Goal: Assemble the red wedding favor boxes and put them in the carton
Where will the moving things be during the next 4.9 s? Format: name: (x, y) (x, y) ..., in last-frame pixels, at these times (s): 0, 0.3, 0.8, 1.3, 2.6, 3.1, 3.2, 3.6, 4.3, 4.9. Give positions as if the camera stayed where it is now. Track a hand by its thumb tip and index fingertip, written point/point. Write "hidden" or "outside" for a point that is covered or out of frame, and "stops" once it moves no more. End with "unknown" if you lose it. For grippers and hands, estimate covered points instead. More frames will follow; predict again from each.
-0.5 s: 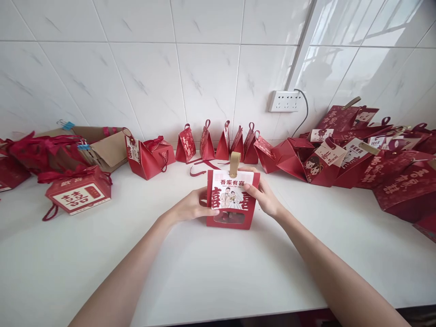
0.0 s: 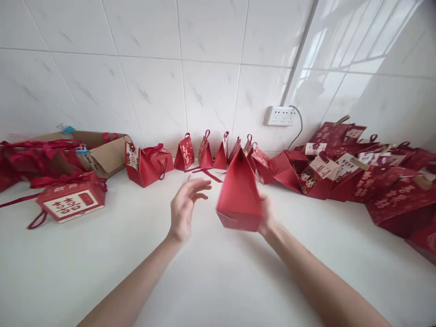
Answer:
red windowed favor box with gold handle: (245, 211) (258, 212) (220, 185) (221, 189) (245, 185) (223, 190) (223, 190) (227, 189) (226, 195) (229, 194)
left hand: (193, 197)/(205, 180) (241, 262)/(235, 214) (198, 188)/(200, 179) (192, 183)/(206, 182) (226, 238)/(228, 198) (223, 215)/(215, 184) (224, 214)/(219, 187) (224, 216)/(221, 187) (223, 215)/(218, 191) (215, 206)/(219, 185)

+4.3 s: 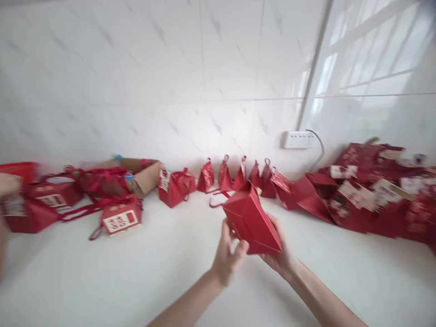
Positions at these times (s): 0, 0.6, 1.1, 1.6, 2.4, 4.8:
red windowed favor box with gold handle: (252, 222) (254, 220) (250, 218) (251, 213) (254, 211) (282, 241)
left hand: (251, 242)/(244, 216) (243, 233)/(244, 210) (231, 224)/(226, 200) (254, 235)/(236, 204) (235, 222)/(235, 203) (259, 263)/(249, 248)
right hand: (265, 213)/(254, 215) (256, 219)/(249, 209) (266, 214)/(257, 209) (266, 208)/(252, 207) (266, 218)/(261, 205) unknown

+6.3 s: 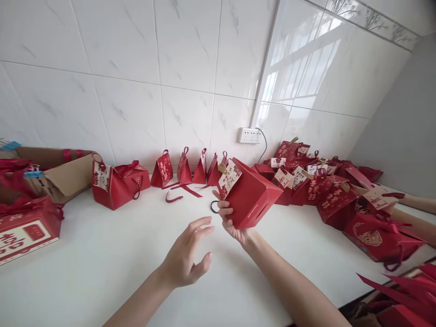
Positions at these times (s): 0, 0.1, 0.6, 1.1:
red windowed favor box with gold handle: (249, 193) (247, 199) (263, 209) (222, 230)
left hand: (208, 251)/(214, 229) (206, 246)/(215, 233) (204, 245)/(214, 241) (188, 227)/(197, 218)
right hand: (228, 199)/(217, 192) (232, 196)/(211, 196) (233, 197)/(206, 205) (222, 208)/(208, 212)

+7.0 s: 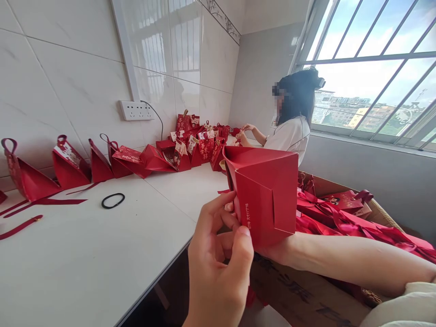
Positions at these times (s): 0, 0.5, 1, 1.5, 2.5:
red windowed favor box with gold handle: (262, 195) (259, 196) (235, 222) (217, 212) (212, 201)
left hand: (241, 221)/(238, 201) (249, 224)/(233, 204) (195, 223)/(200, 230) (160, 242)/(171, 208) (200, 237)/(183, 214)

